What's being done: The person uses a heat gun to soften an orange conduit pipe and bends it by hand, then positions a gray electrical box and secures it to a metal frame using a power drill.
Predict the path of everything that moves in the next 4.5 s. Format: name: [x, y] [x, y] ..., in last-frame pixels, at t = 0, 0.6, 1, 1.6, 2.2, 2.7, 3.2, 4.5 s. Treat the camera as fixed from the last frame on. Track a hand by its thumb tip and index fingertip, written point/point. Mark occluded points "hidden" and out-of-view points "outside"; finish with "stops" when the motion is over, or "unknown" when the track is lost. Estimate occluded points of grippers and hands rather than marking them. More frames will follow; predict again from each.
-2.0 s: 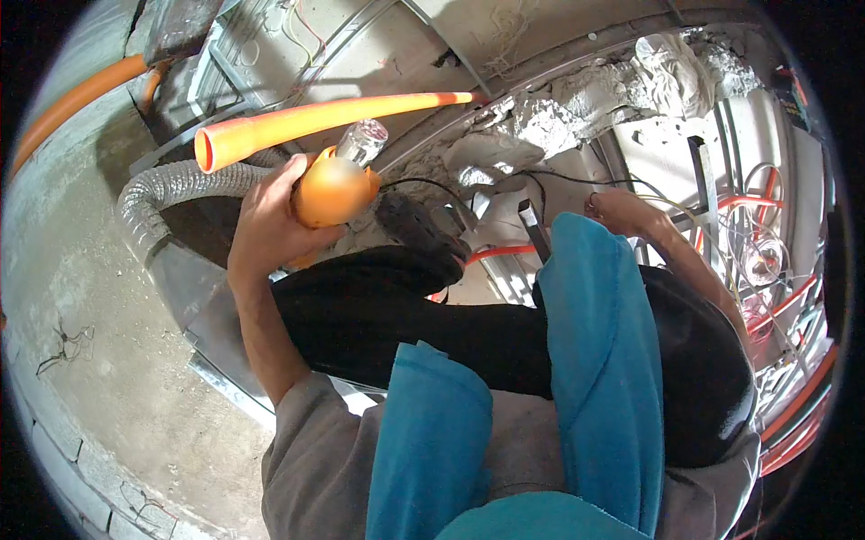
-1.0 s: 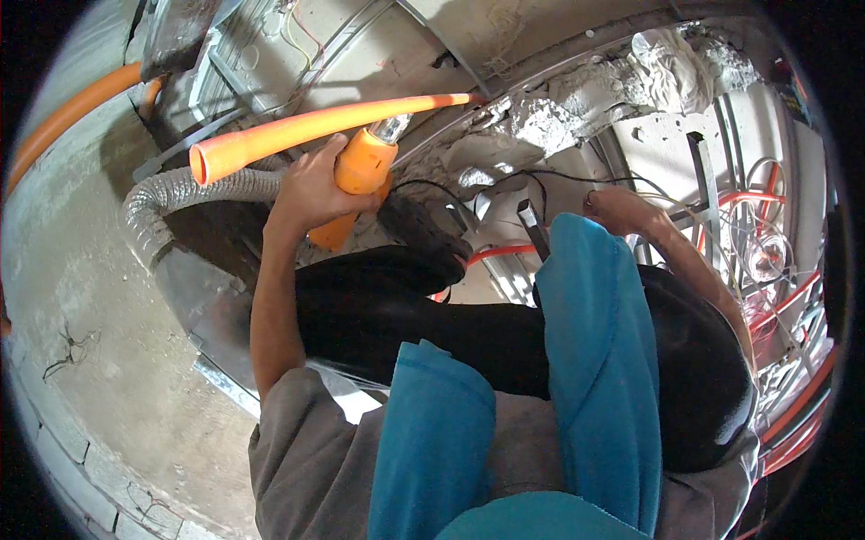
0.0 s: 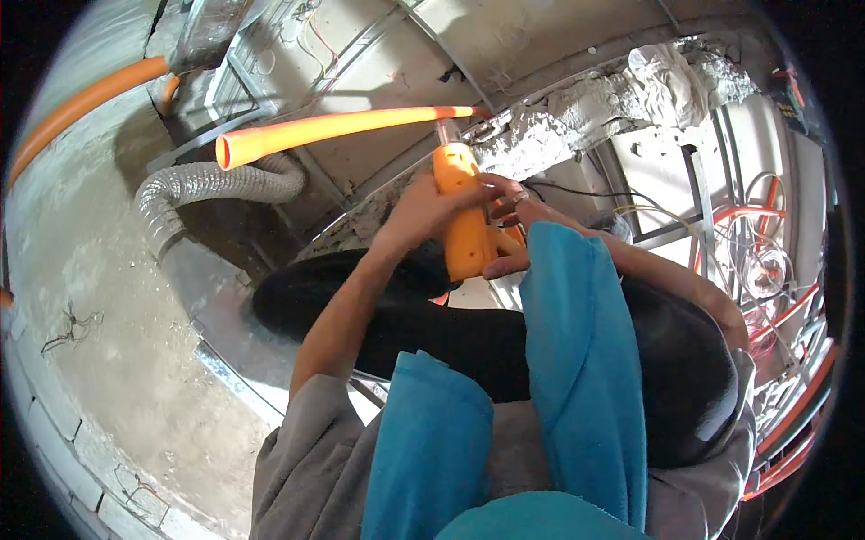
orange heat gun: [462, 209] [479, 198] [514, 175] [536, 142] [556, 116] [555, 93] [550, 74] [442, 11]
orange conduit pipe with flared end: [338, 124] [338, 124] [338, 124] [338, 124] [330, 97] [334, 98] [339, 101] [348, 110]
left hand: [488, 194]/[474, 194] [493, 171]/[479, 168] [496, 127]/[500, 152] [320, 168]/[324, 173] [245, 117]/[242, 66] [226, 115]/[220, 64] [220, 104]/[224, 69] [248, 125]/[221, 102]
right hand: [474, 212]/[467, 194] [479, 206]/[477, 182] [496, 196]/[498, 168] [549, 191]/[555, 155] [578, 165]/[579, 139] [574, 123]/[569, 117] [573, 102]/[563, 91] outside

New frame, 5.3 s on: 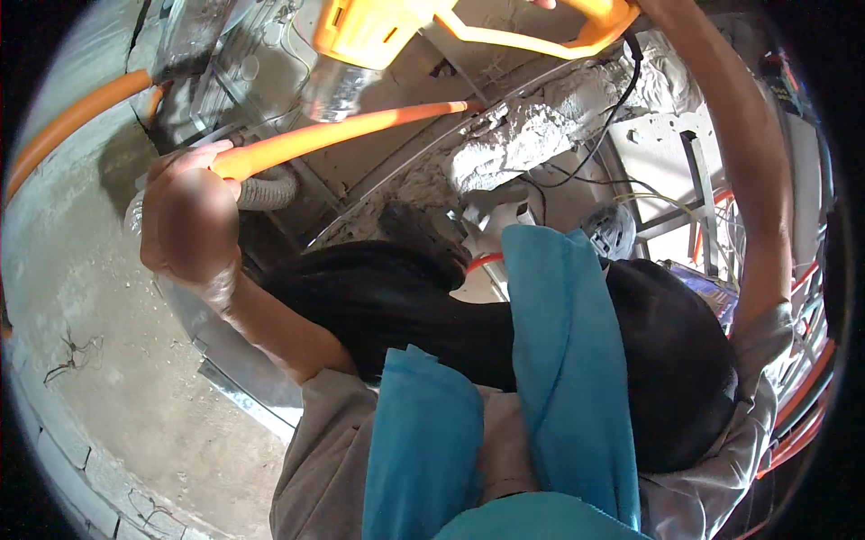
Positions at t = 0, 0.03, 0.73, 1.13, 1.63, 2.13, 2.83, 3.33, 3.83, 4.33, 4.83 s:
orange heat gun: [385, 20] [371, 20] [412, 17] [532, 46] [543, 75] [517, 197] [488, 212] [505, 212] [500, 202] [475, 225] [481, 222]
orange conduit pipe with flared end: [331, 132] [331, 134] [328, 125] [331, 99] [330, 78] [328, 86] [325, 83] [336, 85] [335, 80] [326, 86] [324, 84]
left hand: [222, 178]/[203, 151] [223, 179]/[204, 153] [217, 163]/[202, 126] [197, 109]/[229, 62] [206, 52]/[243, 19] [204, 59]/[235, 30] [204, 40]/[240, 15] [232, 26]/[267, 8] [208, 39]/[248, 6] [199, 73]/[232, 32] [207, 57]/[239, 27]
right hand: [451, 267]/[437, 243] [452, 270]/[438, 246] outside [552, 61]/[541, 50] [567, 105]/[555, 80] [566, 213]/[543, 174] [553, 226]/[518, 212] [562, 229]/[527, 210] [546, 232]/[514, 199] [541, 236]/[505, 232] [541, 236]/[507, 223]

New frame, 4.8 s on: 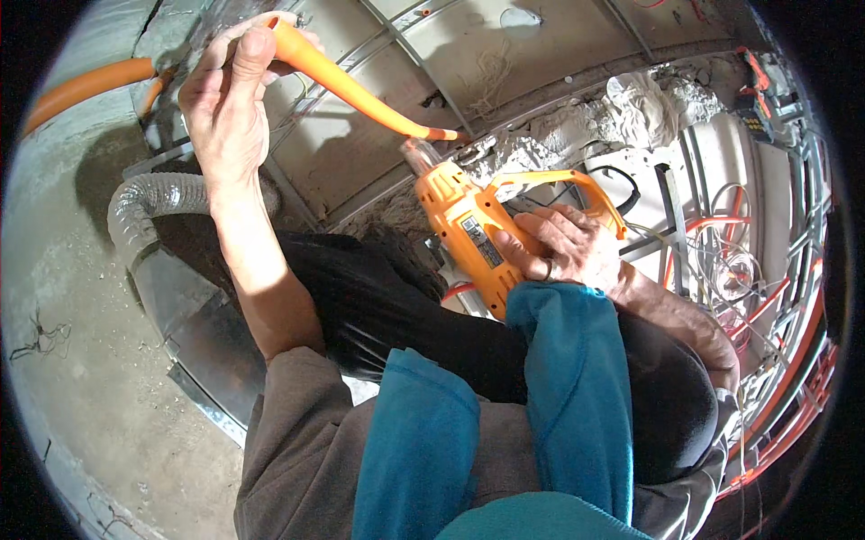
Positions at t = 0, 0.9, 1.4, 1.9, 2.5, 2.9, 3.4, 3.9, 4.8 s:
orange heat gun: [473, 236] [553, 90] [546, 78] [545, 84] [544, 67] [544, 60] [544, 77] [544, 80] [566, 67]
orange conduit pipe with flared end: [347, 89] [353, 95] [349, 99] [350, 96] [350, 90] [353, 97] [352, 89] [364, 100] [359, 90]
left hand: [255, 35]/[283, 18] [256, 40]/[278, 22] [246, 36]/[278, 29] [256, 31]/[283, 26] [261, 17]/[290, 19] [266, 12]/[294, 21] [233, 32]/[263, 28] [273, 36]/[299, 33] outside/[305, 5]
right hand: [528, 252]/[499, 237] [584, 167]/[578, 118] [586, 122]/[570, 82] [575, 119]/[563, 90] [581, 102]/[566, 74] [588, 102]/[568, 76] [569, 105]/[562, 84] [576, 116]/[565, 74] [597, 112]/[580, 91]

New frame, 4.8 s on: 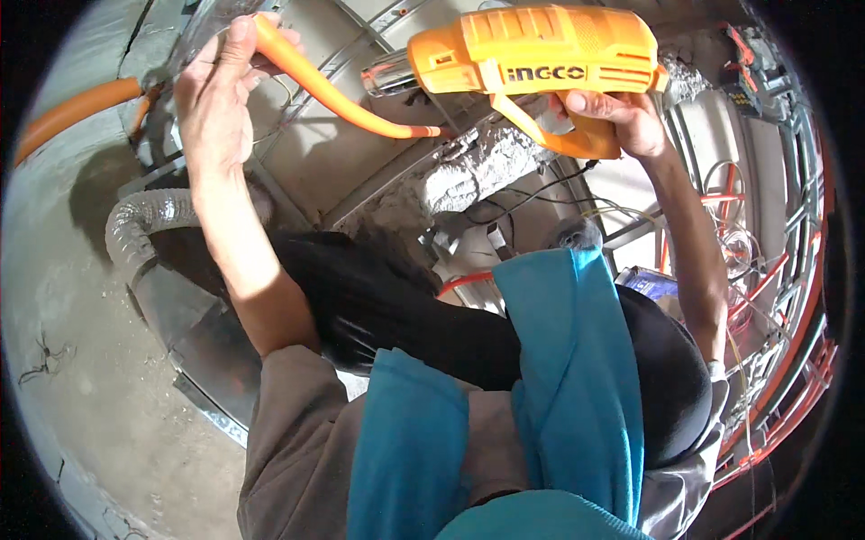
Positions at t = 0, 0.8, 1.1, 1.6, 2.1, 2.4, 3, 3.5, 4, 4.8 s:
orange heat gun: [538, 57] [528, 84] [526, 120] [511, 163] [469, 230] [440, 247] [377, 266] [255, 293] [290, 271] [433, 210]
orange conduit pipe with flared end: [334, 99] [330, 89] [332, 85] [323, 75] [330, 77] [322, 87] [296, 93] [326, 48] [334, 67] [307, 91]
left hand: [240, 20]/[276, 20] [246, 23]/[281, 24] [255, 13]/[292, 15] [245, 14]/[281, 13] [260, 11]/[279, 8] [272, 11]/[281, 8] [282, 24]/[316, 23] outside/[326, 8] [321, 0]/[330, 16] [292, 21]/[304, 32]
right hand: [572, 100]/[554, 80] [564, 124]/[557, 87] [574, 146]/[575, 106] [568, 196]/[538, 133] [550, 240]/[498, 186] [509, 269]/[452, 228] [439, 315]/[370, 252] [317, 355]/[242, 283] [333, 320]/[289, 251] [499, 220]/[433, 125]

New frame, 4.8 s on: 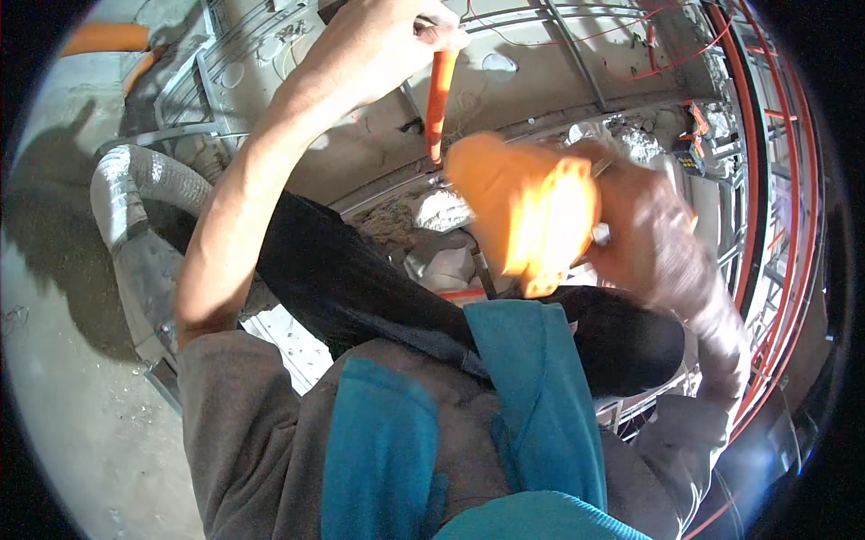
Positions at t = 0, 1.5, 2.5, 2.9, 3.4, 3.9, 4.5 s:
orange heat gun: [527, 209] [523, 78] [531, 64] [532, 74] [512, 114] [529, 95] [537, 106]
orange conduit pipe with flared end: [438, 97] [432, 104] [429, 108] [433, 113] [426, 105] [422, 101] [419, 99]
left hand: [455, 41]/[454, 53] [426, 21]/[416, 21] [424, 2]/[429, 23] outside/[432, 19] [411, 16]/[416, 23] stops
right hand: [564, 222]/[547, 158] [556, 86]/[538, 88] [578, 73]/[555, 69] [581, 69]/[552, 62] [536, 118]/[522, 113] [553, 113]/[539, 108] [562, 128]/[551, 115]

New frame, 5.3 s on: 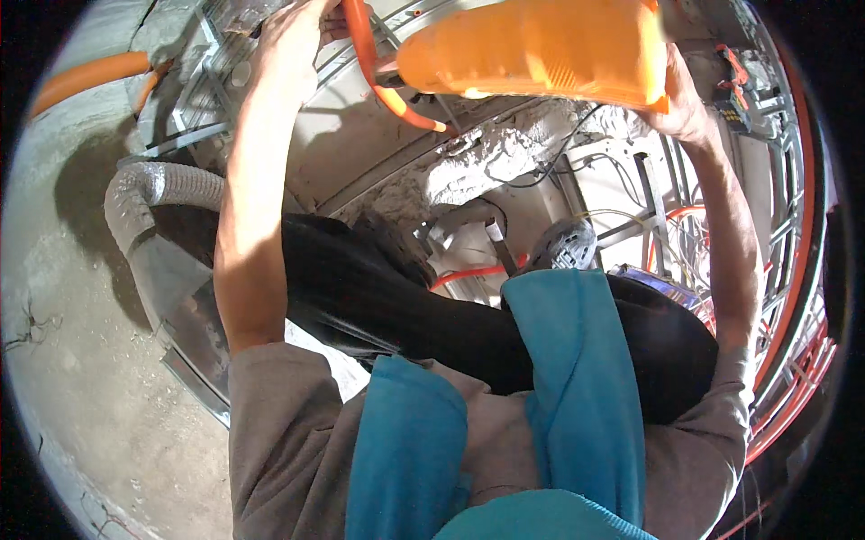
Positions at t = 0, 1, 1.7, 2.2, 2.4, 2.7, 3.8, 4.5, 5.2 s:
orange heat gun: [538, 54] [509, 156] [530, 119] [525, 100] [531, 81] [523, 81] [527, 44] [527, 40] [520, 18]
left hand: outside outside outside outside outside outside/[349, 8] outside outside outside/[336, 2]
right hand: [607, 92]/[610, 46] [554, 165]/[520, 124] [580, 138]/[577, 116] [569, 126]/[567, 108] [567, 120]/[560, 87] [561, 119]/[551, 89] [565, 71]/[554, 46] [569, 69]/[554, 46] [566, 53]/[544, 30]

